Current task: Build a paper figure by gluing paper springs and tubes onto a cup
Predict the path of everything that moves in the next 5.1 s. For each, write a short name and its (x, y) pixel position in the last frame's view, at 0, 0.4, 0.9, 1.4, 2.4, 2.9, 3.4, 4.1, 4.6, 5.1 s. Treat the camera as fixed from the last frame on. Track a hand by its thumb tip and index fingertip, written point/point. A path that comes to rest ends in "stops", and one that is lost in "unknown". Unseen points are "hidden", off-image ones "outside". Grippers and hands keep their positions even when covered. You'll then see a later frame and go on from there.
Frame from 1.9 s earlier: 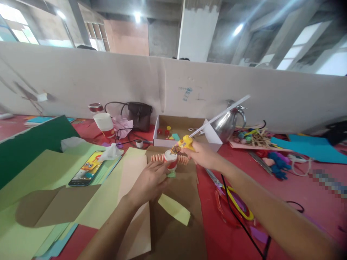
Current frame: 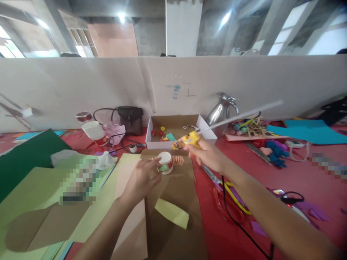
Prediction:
yellow hot glue gun: (190, 139) (221, 150) (226, 152) (228, 160) (229, 164) stops
green paper spring: (163, 168) (164, 153) (167, 156) (165, 153) (164, 154) (164, 154) (163, 158) (166, 155) stops
left hand: (159, 171)/(163, 162) (161, 158)/(164, 154) (159, 161)/(167, 158) (161, 163)/(158, 145) (164, 164)/(158, 151) (164, 165)/(159, 152) (163, 166)/(160, 153) (158, 165)/(152, 149) (163, 217)/(167, 195) (171, 215)/(174, 210)
right hand: (188, 145)/(186, 148) (216, 151)/(216, 157) (225, 151)/(225, 157) (225, 159)/(223, 163) (166, 162)/(164, 149) (168, 159)/(161, 150) (168, 157)/(160, 156) (186, 159)/(178, 151) (182, 226)/(181, 204) (188, 212)/(187, 211)

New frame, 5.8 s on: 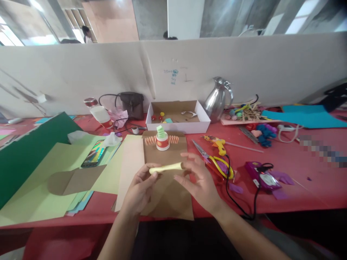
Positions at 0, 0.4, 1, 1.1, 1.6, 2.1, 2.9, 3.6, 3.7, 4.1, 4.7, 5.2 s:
yellow hot glue gun: (219, 144) (219, 144) (219, 144) (219, 144) (219, 144) (219, 144) (219, 144) (219, 143) (218, 143) (210, 135) (191, 116) (174, 123)
yellow paper tube: (166, 168) (165, 175) (164, 185) (162, 183) (163, 177) (161, 185) (171, 176) (155, 176) (153, 170) (134, 160) (158, 145) (159, 147)
left hand: (158, 171)/(158, 165) (154, 168)/(154, 155) (141, 172)/(157, 173) (140, 171)/(157, 174) (164, 181)/(163, 172) (171, 191)/(167, 179) (170, 184)/(169, 169) (162, 175)/(160, 176) (160, 171)/(157, 174) (146, 164)/(146, 160) (153, 141)/(160, 133) (151, 145)/(161, 137)
right hand: (177, 177)/(179, 172) (178, 183)/(169, 180) (166, 196)/(159, 178) (165, 198)/(158, 179) (172, 182)/(164, 178) (176, 176)/(165, 169) (177, 175)/(169, 174) (216, 147)/(221, 145) (216, 148)/(219, 147) unknown

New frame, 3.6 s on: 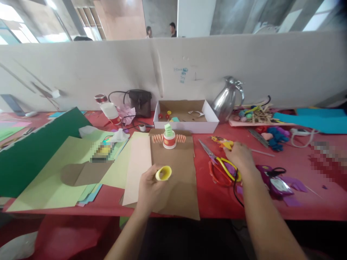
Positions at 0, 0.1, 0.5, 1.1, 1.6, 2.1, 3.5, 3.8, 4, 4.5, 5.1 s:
yellow hot glue gun: (227, 144) (225, 145) (218, 136) (200, 114) (181, 120) (179, 120) (222, 131) (221, 140) stops
yellow paper tube: (164, 173) (162, 167) (143, 157) (166, 143) (166, 145) (167, 145) (155, 135) (143, 118) (160, 120) (167, 118) (168, 128)
left hand: (171, 173)/(168, 174) (168, 169)/(165, 171) (155, 162)/(154, 157) (160, 139)/(168, 132) (158, 143)/(168, 135) (158, 143)/(168, 136) (153, 134)/(157, 127) (147, 124)/(145, 120) (159, 125)/(158, 114) (160, 122)/(163, 116) (162, 131)/(163, 127)

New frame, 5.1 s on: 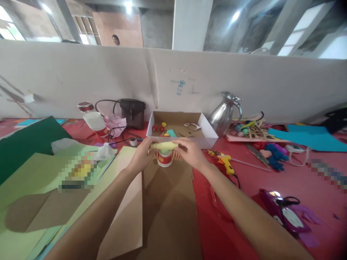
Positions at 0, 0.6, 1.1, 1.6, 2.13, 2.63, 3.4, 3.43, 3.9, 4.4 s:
yellow paper tube: (164, 146) (165, 140) (163, 140) (161, 143) (165, 145) (165, 144) (165, 137) stops
left hand: (157, 149)/(159, 145) (156, 149)/(157, 131) (144, 149)/(138, 141) (159, 156)/(160, 153) (160, 151)/(165, 150) (161, 150)/(163, 150) (145, 160)/(141, 158) (145, 161)/(141, 159) unknown
right hand: (176, 148)/(171, 143) (179, 147)/(176, 135) (178, 143)/(170, 132) (171, 147)/(163, 144) (172, 148)/(166, 145) (172, 148)/(164, 143) (192, 138)/(190, 133) (193, 138)/(192, 137) (196, 169)/(192, 162) (175, 143)/(166, 133)

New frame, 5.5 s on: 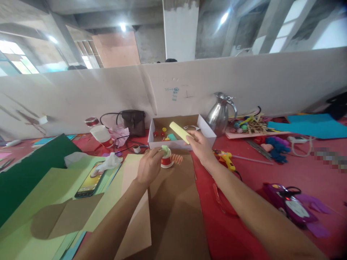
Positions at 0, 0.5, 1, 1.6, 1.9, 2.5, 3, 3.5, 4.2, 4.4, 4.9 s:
yellow paper tube: (181, 133) (198, 162) (188, 169) (216, 178) (215, 179) (203, 172) stops
left hand: (160, 156)/(166, 153) (147, 196)/(154, 187) (165, 188)/(165, 181) (172, 164)/(165, 163) (170, 164)/(160, 165) (170, 165)/(161, 166) (170, 192)/(161, 178) (77, 251)/(64, 238) outside/(68, 254) outside (127, 159)/(124, 154)
right hand: (187, 136)/(185, 133) (205, 164)/(203, 159) (196, 173)/(194, 166) (233, 181)/(225, 176) (229, 183)/(224, 180) (216, 184)/(212, 186) (209, 184)/(202, 178) (197, 226)/(185, 218) (204, 219)/(197, 212) (201, 218)/(194, 211) (196, 226)/(186, 223)

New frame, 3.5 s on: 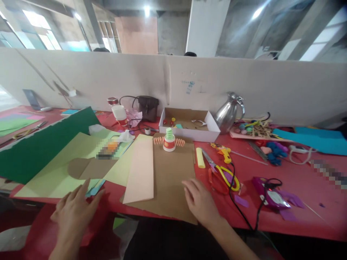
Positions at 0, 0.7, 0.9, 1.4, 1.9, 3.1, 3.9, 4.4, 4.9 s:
yellow paper tube: (200, 157) (200, 157) (200, 157) (200, 157) (200, 157) (200, 153) (184, 172) (183, 172) (196, 156)
short white paper tube: (147, 131) (147, 131) (147, 131) (147, 131) (147, 131) (147, 160) (162, 161) (162, 164) (158, 180)
left hand: (100, 187)/(91, 179) (92, 190)/(94, 189) (76, 198)/(77, 198) (139, 135)/(137, 132) (142, 130)/(140, 126) (152, 159)/(150, 154) (156, 156)/(160, 154) (158, 160)/(158, 159) (171, 179)/(168, 180)
right hand: (189, 189)/(181, 183) (196, 185)/(191, 180) (193, 184)/(189, 180) (188, 189)/(181, 186) (197, 178)/(190, 175) (204, 165)/(200, 158) (198, 184)/(193, 175) (197, 184)/(192, 176) (204, 162)/(202, 158)

